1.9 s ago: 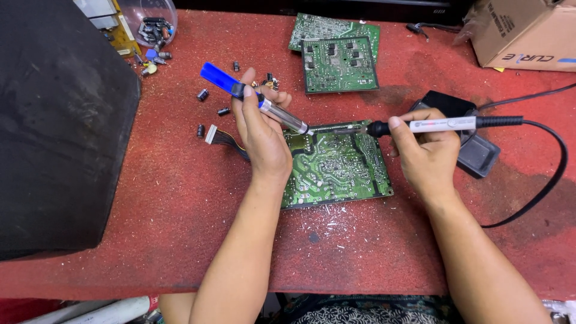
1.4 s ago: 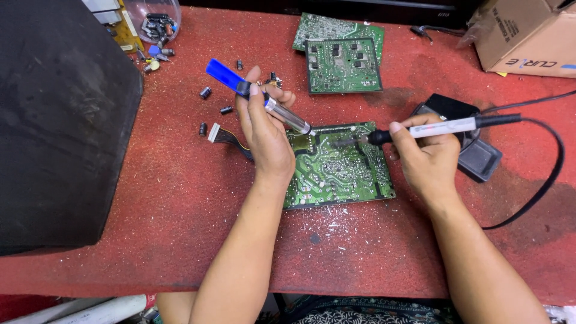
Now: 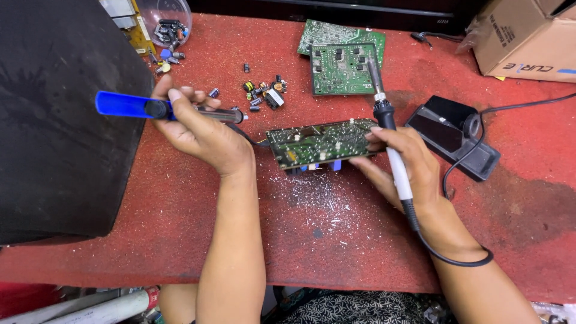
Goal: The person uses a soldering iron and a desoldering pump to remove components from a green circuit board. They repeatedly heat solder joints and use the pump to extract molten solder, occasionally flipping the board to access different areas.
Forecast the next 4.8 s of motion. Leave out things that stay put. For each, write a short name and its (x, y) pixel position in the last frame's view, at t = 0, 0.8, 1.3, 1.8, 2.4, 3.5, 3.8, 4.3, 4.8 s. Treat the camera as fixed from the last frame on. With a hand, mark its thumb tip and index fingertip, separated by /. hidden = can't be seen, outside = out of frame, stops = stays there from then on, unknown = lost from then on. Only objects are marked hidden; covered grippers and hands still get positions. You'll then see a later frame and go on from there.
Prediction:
blue and silver desoldering pump: (176, 111) (261, 101) (332, 109) (332, 106) (335, 107) (287, 110) (271, 117) (246, 93) (287, 106)
white and black soldering iron: (393, 153) (501, 96) (501, 105) (499, 105) (501, 107) (506, 115) (397, 152) (416, 119) (397, 120)
large green circuit board with ribbon cable: (322, 145) (397, 79) (388, 81) (387, 80) (390, 81) (393, 88) (338, 126) (341, 142) (339, 145)
left hand: (175, 93)/(167, 81) (273, 79)/(268, 78) (365, 106)/(335, 101) (369, 112)/(341, 102) (372, 113)/(341, 108) (282, 80)/(308, 65) (287, 84)/(286, 102) (261, 81)/(216, 64) (298, 111)/(278, 82)
right hand: (353, 161)/(374, 130) (455, 87)/(498, 77) (450, 92)/(496, 84) (449, 94)/(495, 85) (452, 94)/(496, 86) (454, 95)/(506, 93) (366, 146)/(373, 136) (398, 120)/(405, 97) (384, 122)/(387, 96)

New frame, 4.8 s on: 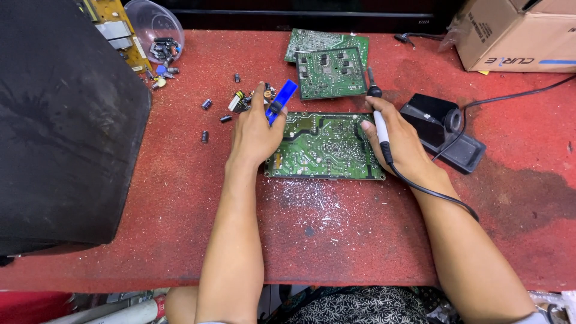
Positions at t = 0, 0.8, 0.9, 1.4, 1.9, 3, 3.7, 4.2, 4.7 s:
blue and silver desoldering pump: (273, 112) (205, 108) (196, 112) (247, 109) (258, 111) (263, 112) stops
white and black soldering iron: (379, 119) (448, 102) (435, 108) (419, 116) (423, 115) (419, 115) (425, 114) (418, 115) (425, 113)
large green circuit board with ribbon cable: (324, 146) (339, 166) stops
left hand: (284, 116)/(263, 90) (217, 86)/(222, 80) (160, 98)/(198, 78) (215, 94)/(248, 82) (228, 94)/(261, 84) (232, 94)/(266, 85) stops
right hand: (366, 122)/(368, 97) (456, 87)/(423, 95) (417, 95)/(415, 102) (399, 108)/(397, 115) (402, 106)/(398, 115) (401, 105)/(395, 116) (406, 104)/(400, 115) (401, 104)/(395, 116) (408, 101)/(401, 113)

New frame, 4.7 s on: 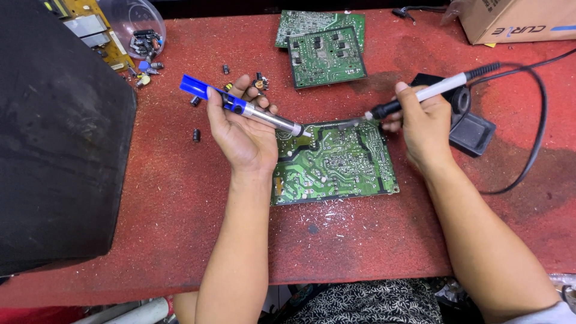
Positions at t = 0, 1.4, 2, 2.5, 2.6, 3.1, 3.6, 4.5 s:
blue and silver desoldering pump: (245, 109) (244, 109) (243, 110) (246, 105) (252, 105) (269, 108) (269, 109) (274, 107)
white and black soldering iron: (419, 96) (418, 95) (423, 95) (413, 105) (413, 106) (412, 107) (410, 112) (415, 112)
left hand: (209, 91)/(246, 79) (208, 93)/(244, 79) (207, 92)/(243, 79) (222, 92)/(245, 78) (229, 92)/(249, 77) (248, 96)/(266, 82) (247, 97)/(266, 82) (256, 95)/(276, 81)
right hand: (400, 85)/(394, 98) (398, 85)/(392, 99) (401, 86)/(395, 95) (388, 97)/(389, 105) (389, 97)/(388, 105) (387, 99)/(387, 109) (382, 102)/(385, 114) (388, 102)/(392, 112)

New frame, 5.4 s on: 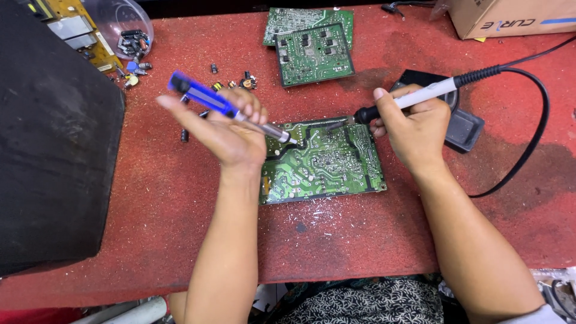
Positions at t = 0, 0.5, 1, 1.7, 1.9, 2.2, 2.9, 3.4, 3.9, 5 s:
blue and silver desoldering pump: (234, 112) (238, 115) (212, 103) (247, 98) (252, 100) (253, 100) (266, 101) (292, 95) (221, 115) (249, 105)
white and black soldering iron: (408, 100) (406, 102) (407, 102) (402, 106) (402, 105) (401, 105) (400, 103) (436, 87) (400, 98) (394, 104)
left hand: (165, 112)/(236, 103) (210, 85)/(215, 74) (213, 95)/(193, 75) (243, 86)/(240, 69) (243, 85)/(241, 69) (244, 85)/(242, 68) (263, 88)/(260, 70) (305, 92)/(274, 56) (150, 104)/(220, 106) (226, 88)/(236, 70)
right hand: (378, 92)/(381, 101) (377, 93)/(378, 103) (380, 93)/(381, 103) (373, 98)/(376, 107) (373, 98)/(376, 106) (373, 98)/(375, 107) (368, 99)/(372, 103) (407, 71)/(410, 85) (369, 91)/(375, 103) (362, 99)/(370, 111)

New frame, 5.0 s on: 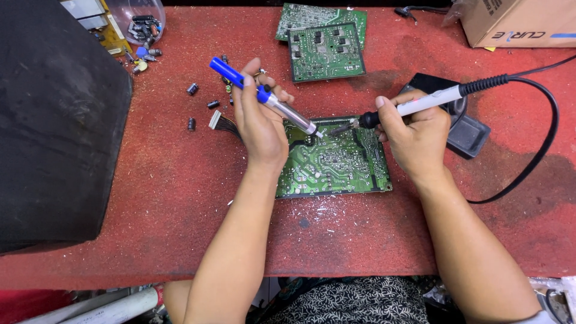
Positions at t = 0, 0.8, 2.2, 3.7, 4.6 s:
blue and silver desoldering pump: (267, 98) (278, 98) (228, 111) (245, 83) (248, 90)
white and black soldering iron: (412, 106) (412, 107) (418, 106) (424, 105) (409, 108)
left hand: (247, 79)/(257, 62) (265, 86)/(269, 65) (211, 78)/(213, 66) (250, 71)/(241, 50) (221, 71)/(233, 48)
right hand: (380, 99)/(388, 112) (377, 100)/(384, 112) (387, 94)/(396, 106) (391, 92)/(398, 104) (376, 99)/(381, 112)

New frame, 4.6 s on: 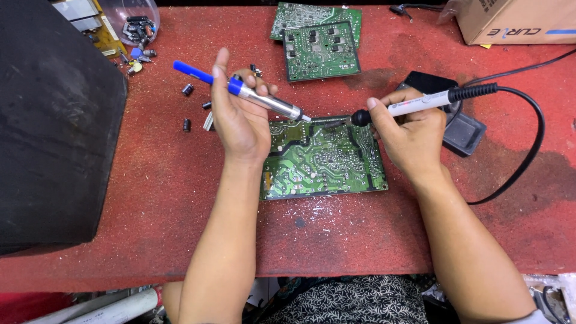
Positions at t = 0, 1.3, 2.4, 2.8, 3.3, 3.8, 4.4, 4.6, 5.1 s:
blue and silver desoldering pump: (243, 91) (265, 94) (275, 88) (229, 89) (251, 84) (262, 86) (268, 87) (273, 87) (297, 74)
white and black soldering iron: (404, 107) (397, 112) (435, 95) (433, 95) (405, 106) (401, 110) (402, 107) (406, 105) (454, 91)
left hand: (216, 72)/(227, 49) (248, 79)/(254, 54) (273, 80)/(277, 73) (196, 69)/(208, 41) (239, 74)/(231, 49) (242, 78)/(262, 60) (250, 80)/(271, 65) (258, 81)/(280, 66) (314, 81)/(311, 57)
right hand: (371, 99)/(377, 111) (365, 104)/(373, 115) (403, 80)/(408, 91) (402, 81)/(407, 91) (370, 99)/(379, 107) (366, 102)/(373, 114) (369, 99)/(378, 113) (372, 97)/(381, 107) (424, 73)/(429, 87)

